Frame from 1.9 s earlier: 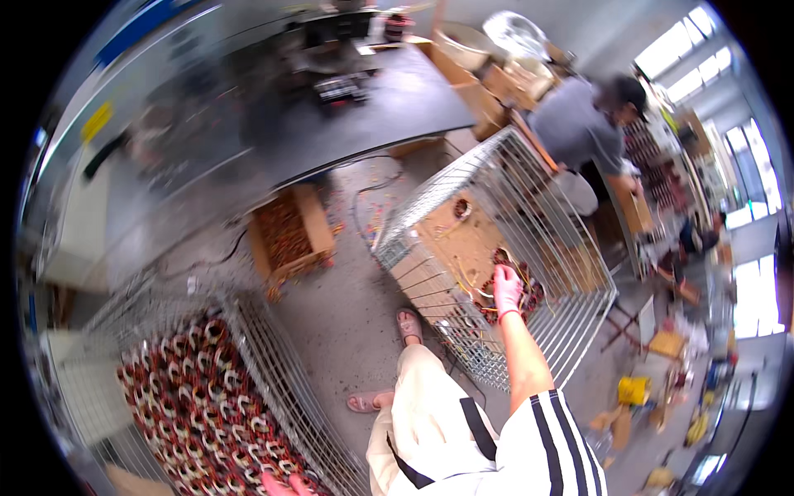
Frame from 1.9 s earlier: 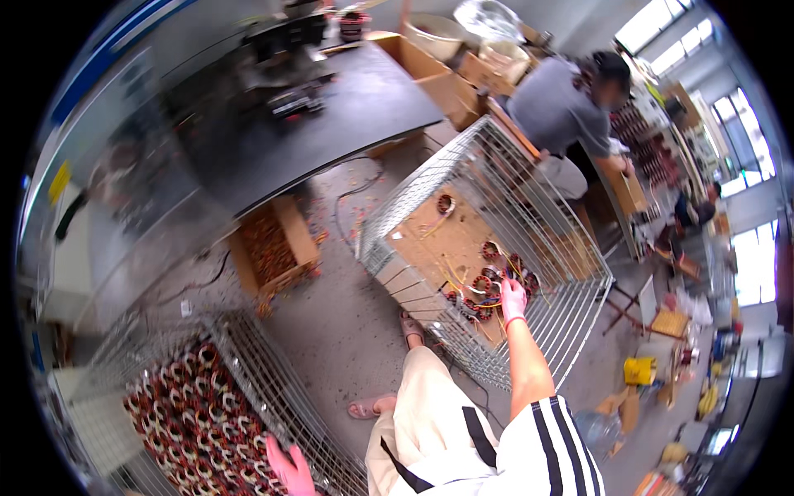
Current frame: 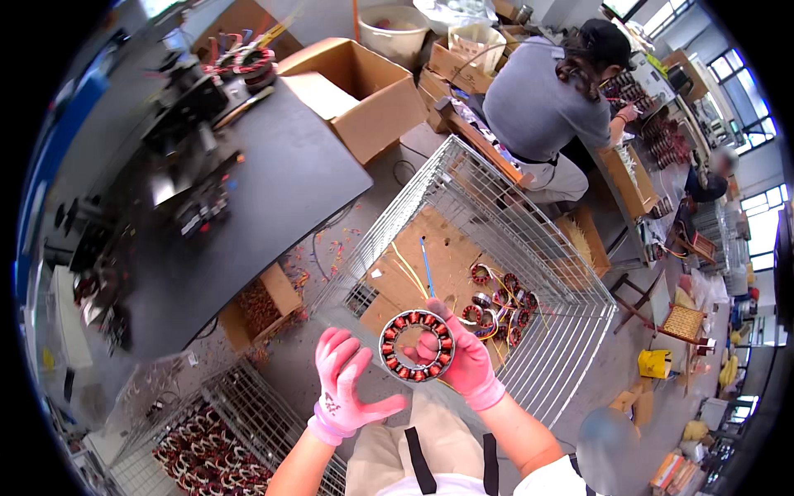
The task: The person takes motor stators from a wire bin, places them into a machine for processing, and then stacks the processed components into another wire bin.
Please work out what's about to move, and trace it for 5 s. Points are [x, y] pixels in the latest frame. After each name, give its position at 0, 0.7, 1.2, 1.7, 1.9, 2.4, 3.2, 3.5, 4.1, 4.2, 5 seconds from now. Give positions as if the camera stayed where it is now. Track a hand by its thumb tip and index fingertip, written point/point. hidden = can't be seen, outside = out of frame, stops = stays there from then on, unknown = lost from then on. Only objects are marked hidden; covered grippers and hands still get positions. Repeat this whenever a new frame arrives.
red-wound motor stator with leads: [417, 345] outside outside [244, 481] [233, 472] [205, 410] [164, 410] [177, 341] [166, 270] [168, 247] [165, 163]
left hand: [405, 399]/[369, 354] outside outside outside outside/[181, 481] [110, 473]/[125, 480] unknown
right hand: [458, 337]/[429, 304] outside outside outside/[214, 488] outside/[207, 467] [167, 426]/[171, 383] [143, 398]/[154, 380] [155, 329]/[166, 315] [177, 259]/[183, 233] [183, 234]/[188, 215] [173, 202]/[184, 199]

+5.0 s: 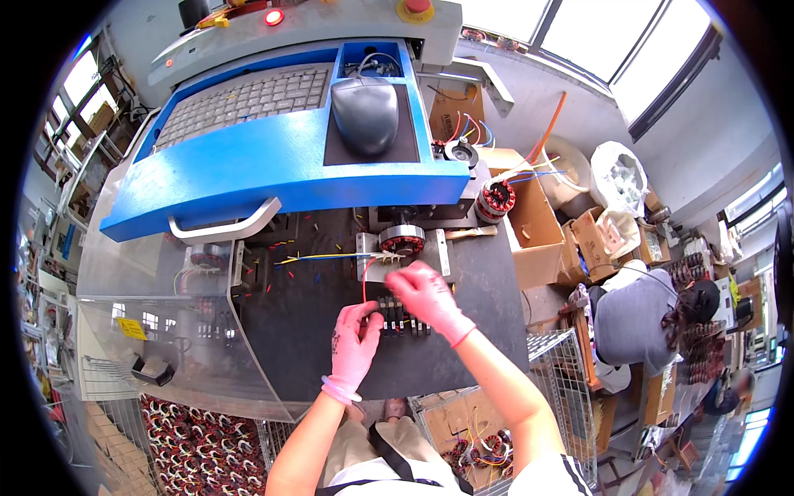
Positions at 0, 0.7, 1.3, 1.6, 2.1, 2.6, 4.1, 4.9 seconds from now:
left hand: [380, 321]/[376, 307] [403, 360]/[398, 332] [288, 257]/[309, 242] [397, 355]/[389, 328] [399, 363]/[391, 335] [279, 268]/[314, 249] [394, 360]/[390, 332] [355, 446]/[347, 426]
right hand: [389, 280]/[394, 278] [397, 295]/[401, 289] [371, 271]/[365, 286] [378, 287]/[382, 292] [393, 296]/[399, 290] [379, 287]/[378, 293] [391, 299]/[396, 293] [276, 415]/[275, 403]

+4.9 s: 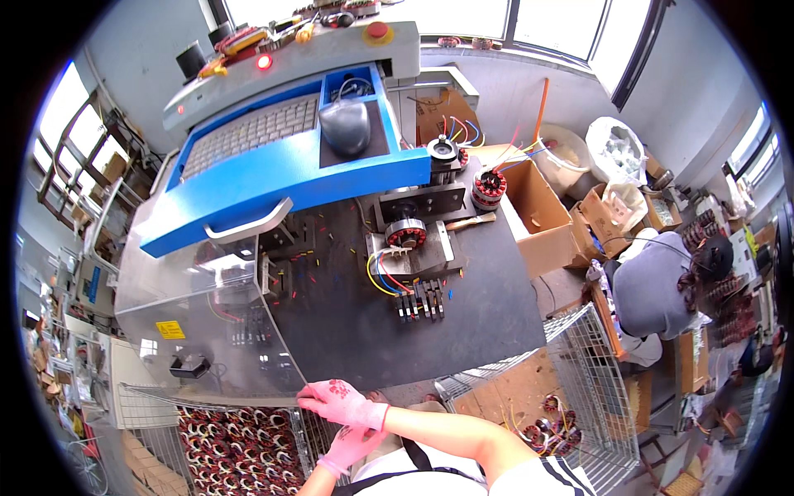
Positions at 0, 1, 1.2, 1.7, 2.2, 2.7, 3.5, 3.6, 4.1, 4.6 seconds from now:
clear sliding safety cover: [211, 332] [466, 285] [419, 305] [419, 305] [419, 305] [419, 305] [419, 305] [419, 305] hidden hidden
red-wound motor stator with leads: [232, 273] [232, 273] [232, 273] [232, 273] [222, 412] outside outside outside outside [257, 495]
left hand: [383, 435]/[375, 419] [258, 360]/[241, 340] [260, 363]/[248, 344] [264, 363]/[255, 344] [207, 405]/[231, 379] outside/[287, 483] outside outside outside outside
right hand: [304, 404]/[303, 396] [597, 325]/[597, 315] [286, 369]/[272, 339] [236, 275]/[241, 262] [228, 384]/[227, 361] [252, 465]/[249, 456] outside outside outside/[261, 495] [272, 495]/[264, 492]

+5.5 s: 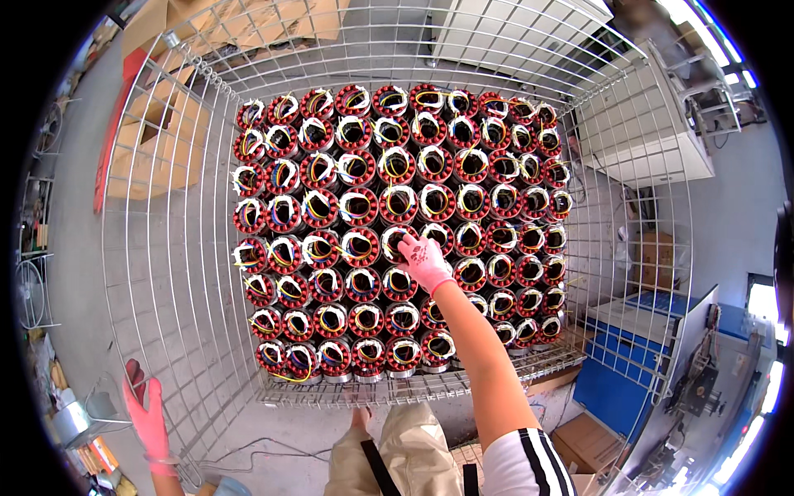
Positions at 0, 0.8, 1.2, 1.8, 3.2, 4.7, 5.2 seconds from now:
red-wound motor stator with leads: [399, 244] [399, 247] [399, 247] [406, 245] [386, 310] [400, 243] [400, 243]
right hand: [399, 266]/[404, 251] [407, 266]/[404, 256] [388, 268]/[406, 224] [385, 257]/[415, 219] [413, 264]/[408, 257] [391, 266]/[395, 250] [390, 265]/[395, 249]

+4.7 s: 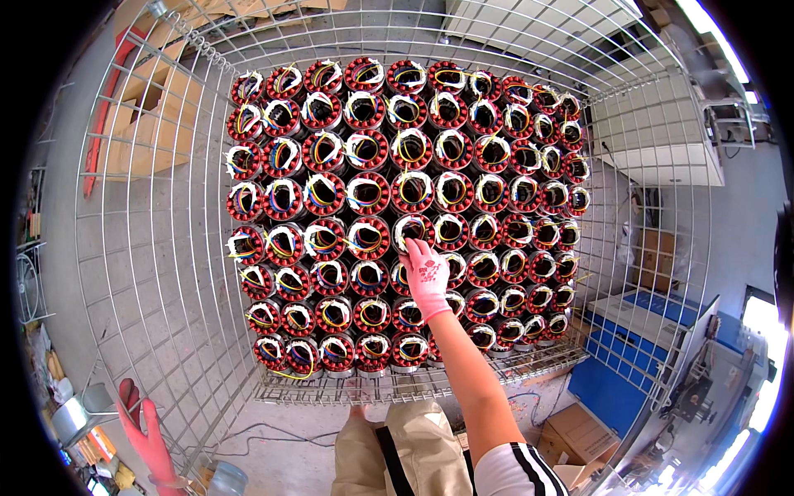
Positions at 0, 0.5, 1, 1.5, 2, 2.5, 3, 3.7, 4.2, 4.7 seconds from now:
red-wound motor stator with leads: [413, 234] [413, 234] [465, 247] hidden hidden hidden hidden hidden hidden hidden
red-wound motor stator with leads: hidden hidden hidden hidden [435, 465] [440, 479] outside outside outside outside
left hand: [143, 404]/[123, 384] [143, 401]/[125, 382] [129, 337]/[105, 319] [473, 471]/[492, 453] [533, 484]/[551, 482] [528, 485]/[546, 481] outside outside outside [665, 395]/[658, 407]
right hand: [402, 259]/[407, 242] [401, 257]/[407, 239] [490, 401]/[500, 390] outside [433, 460]/[426, 465] [438, 476]/[435, 473] outside outside outside outside

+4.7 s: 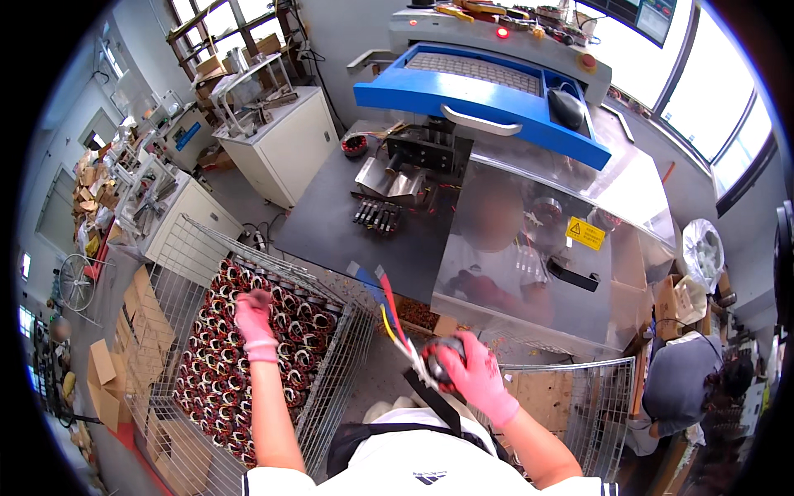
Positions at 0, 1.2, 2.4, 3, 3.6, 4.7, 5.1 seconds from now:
red-wound motor stator with leads: [444, 363] [382, 178] [391, 169] stops
left hand: [253, 300]/[261, 305] [330, 216]/[334, 213] [366, 260]/[372, 239] [319, 161]/[338, 161] [362, 257]/[366, 236] [339, 223]/[345, 214] [356, 255]/[358, 233]
right hand: [439, 355]/[444, 339] [384, 186]/[394, 169] [375, 205]/[381, 204] [357, 177]/[354, 187] [373, 201]/[380, 201] [357, 193]/[358, 198] [366, 201]/[372, 202]

